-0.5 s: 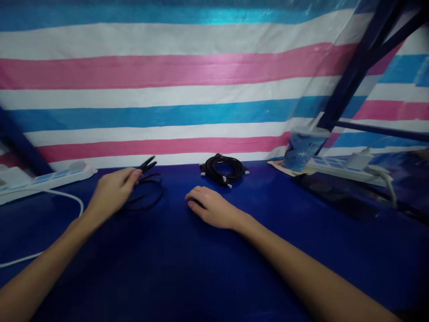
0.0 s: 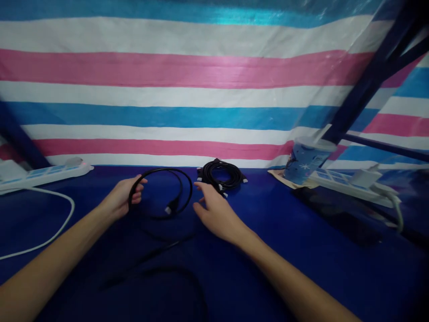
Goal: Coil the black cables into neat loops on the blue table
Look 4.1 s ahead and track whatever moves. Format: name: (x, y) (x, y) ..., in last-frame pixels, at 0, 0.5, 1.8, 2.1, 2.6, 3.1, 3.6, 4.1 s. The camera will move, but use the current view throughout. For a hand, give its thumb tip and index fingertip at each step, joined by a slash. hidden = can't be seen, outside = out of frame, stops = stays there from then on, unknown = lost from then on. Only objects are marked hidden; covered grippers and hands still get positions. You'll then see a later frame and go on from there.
black cable: (143, 197) (152, 202) (192, 204) (196, 207) (192, 200) (200, 189) (186, 193) (203, 178)

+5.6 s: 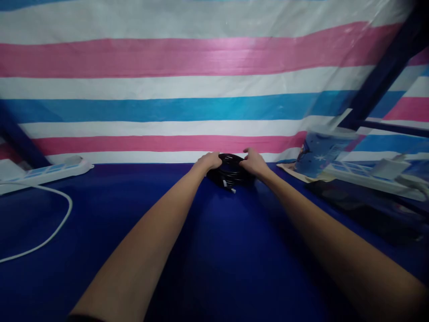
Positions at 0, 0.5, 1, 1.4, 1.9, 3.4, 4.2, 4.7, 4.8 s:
black cable: (231, 166) (231, 166) (233, 168) (223, 175) (223, 171) (224, 185) stops
black cable: (231, 181) (231, 181) (231, 181) (225, 193) (223, 185) (227, 210) stops
right hand: (241, 164)/(241, 153) (241, 167)/(239, 159) (242, 158)/(242, 158) (229, 175)/(228, 162) (210, 163)/(220, 155) (179, 193)/(180, 203) (179, 192)/(181, 203) (180, 193)/(185, 207) (180, 193)/(186, 208)

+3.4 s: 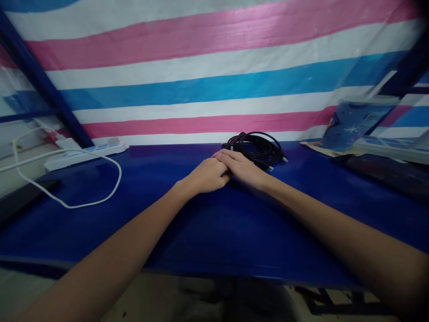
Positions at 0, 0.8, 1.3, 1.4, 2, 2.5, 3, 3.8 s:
black cable: (256, 147) (256, 147) (256, 147) (256, 147) (256, 147) (256, 147) (247, 145) (229, 132)
left hand: (227, 174)/(232, 170) (226, 175)/(232, 170) (228, 177)/(236, 176) (229, 178)/(236, 179) (229, 178)/(238, 175) (225, 175)/(230, 173) (219, 165)/(229, 163) (210, 151)/(212, 150)
right hand: (215, 154)/(215, 165) (215, 154)/(215, 165) (215, 155)/(218, 168) (215, 155)/(219, 169) (216, 154)/(214, 168) (220, 154)/(220, 162) (247, 157)/(251, 159) (217, 164)/(208, 144)

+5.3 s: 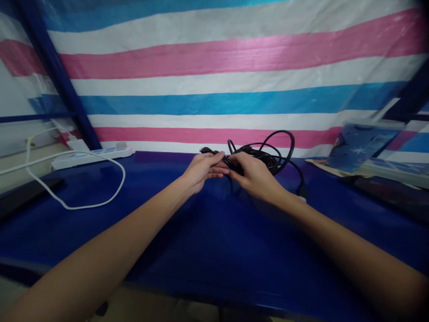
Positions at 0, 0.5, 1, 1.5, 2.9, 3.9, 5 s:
black cable: (243, 157) (242, 156) (225, 164) (224, 164) (232, 143) (235, 167) (234, 167)
left hand: (224, 151)/(223, 160) (224, 156)/(230, 147) (213, 151)/(217, 148) (215, 157)/(218, 158) (220, 145)/(220, 143) (223, 152)/(225, 159) (239, 163)/(239, 168)
right hand: (228, 170)/(226, 166) (233, 164)/(232, 145) (225, 168)/(226, 143) (235, 169)/(238, 128) (240, 142)/(231, 152) (236, 156)/(237, 159) (242, 158)/(247, 165)

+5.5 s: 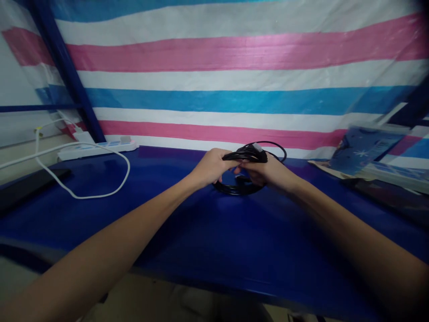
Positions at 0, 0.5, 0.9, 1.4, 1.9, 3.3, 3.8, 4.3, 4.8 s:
black cable: (240, 168) (234, 167) (267, 140) (244, 143) (233, 165) hidden hidden (127, 159) (127, 158)
left hand: (239, 164)/(233, 172) (228, 153)/(223, 160) (259, 180)/(254, 157) (236, 154)/(240, 167) (229, 152)/(214, 158) unknown
right hand: (237, 165)/(243, 172) (235, 157)/(242, 161) (268, 137)/(266, 129) (249, 149)/(246, 146) (236, 163)/(235, 161) (231, 179)/(228, 167) (225, 176)/(221, 180) (225, 179)/(222, 182) (281, 155)/(292, 148)

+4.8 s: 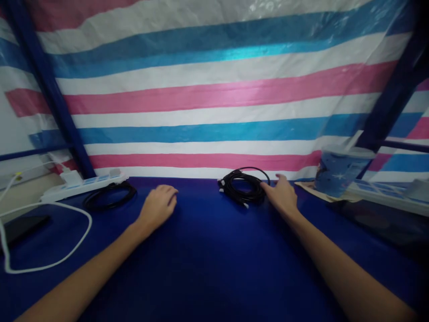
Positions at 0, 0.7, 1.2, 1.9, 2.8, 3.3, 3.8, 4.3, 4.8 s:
black cable: (245, 182) (217, 178) (224, 180) (217, 198) (218, 195) (198, 198) (207, 187) (213, 208) (212, 200)
left hand: (174, 196)/(177, 194) (196, 180)/(200, 183) (212, 193)/(211, 193) (209, 191)/(215, 186) (207, 188)/(212, 184) (204, 191)/(207, 188) unknown
right hand: (263, 183)/(273, 174) (214, 205)/(206, 190) (215, 186)/(215, 200) (206, 206)/(210, 212) (212, 191)/(215, 206) (201, 238)/(187, 214) (195, 211)/(194, 210) (212, 183)/(214, 207) (205, 197)/(209, 213)

